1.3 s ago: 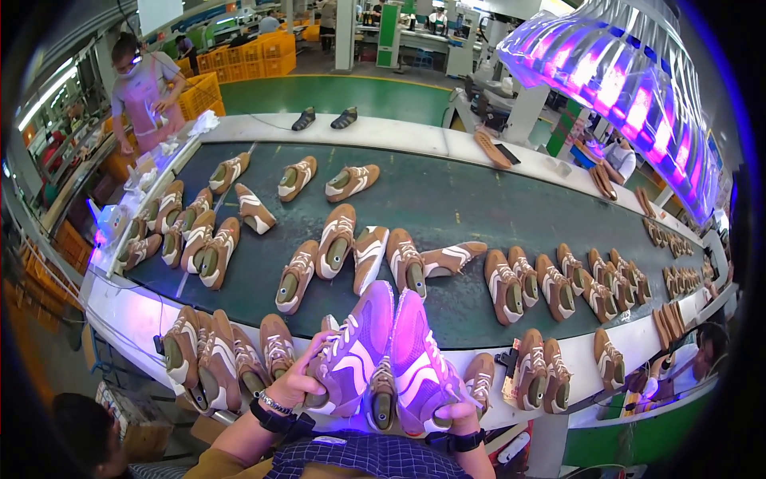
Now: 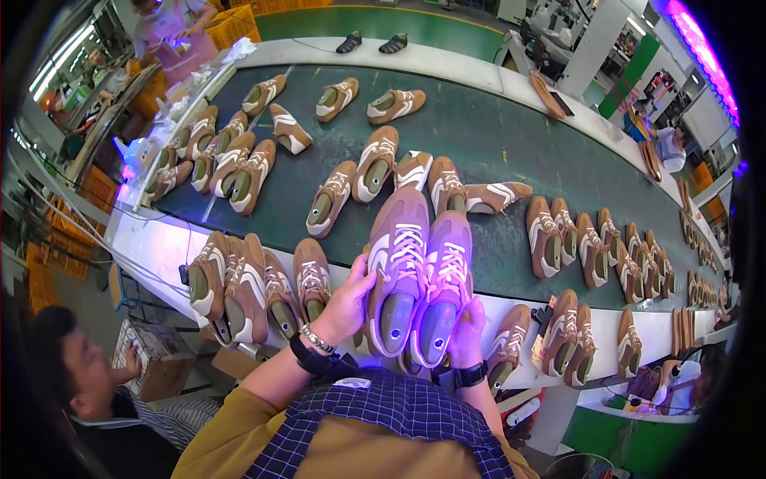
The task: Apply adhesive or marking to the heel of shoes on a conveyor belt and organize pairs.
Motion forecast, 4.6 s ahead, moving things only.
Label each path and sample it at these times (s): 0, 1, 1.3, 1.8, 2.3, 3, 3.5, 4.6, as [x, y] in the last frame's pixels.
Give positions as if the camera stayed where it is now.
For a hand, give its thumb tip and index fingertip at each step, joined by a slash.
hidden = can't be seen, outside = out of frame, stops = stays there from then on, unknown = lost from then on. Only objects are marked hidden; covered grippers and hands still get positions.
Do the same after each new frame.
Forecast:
brown sneaker with white stripes: [396, 271] [353, 264] [353, 263] [350, 265] [300, 198] [290, 175] stops
brown sneaker with white stripes: [443, 287] [480, 281] [480, 280] [482, 282] [446, 223] [431, 111] stops
brown sneaker with white stripes: [376, 163] [376, 163] [376, 163] [376, 163] [376, 163] [371, 164] [362, 169] [351, 147]
brown sneaker with white stripes: [332, 199] [332, 199] [332, 199] [332, 199] [332, 199] [330, 194] [321, 167] [321, 202]
thin white marking pen: hidden hidden hidden hidden [497, 250] hidden hidden [382, 201]
left hand: [371, 270]/[384, 251] [347, 267]/[353, 251] [350, 267]/[355, 251] [349, 272]/[353, 256] [278, 195]/[302, 187] [334, 214]/[320, 202] [338, 165]/[333, 165] [321, 223]/[305, 220]
right hand: [474, 298]/[448, 280] [487, 285]/[484, 267] [487, 284]/[483, 269] [480, 291]/[481, 275] [474, 219]/[441, 210] [359, 182]/[377, 185] [359, 198]/[379, 181] [373, 189]/[389, 185]

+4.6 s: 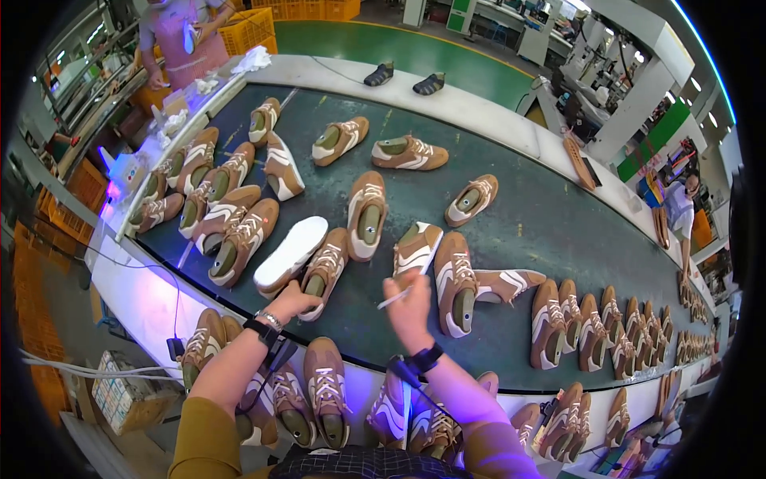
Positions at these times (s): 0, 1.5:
brown sneaker with white stripes: [416, 253] [382, 281]
left hand: [322, 301]/[304, 290] [332, 303]/[310, 272]
right hand: [386, 282]/[405, 278] [371, 302]/[401, 290]

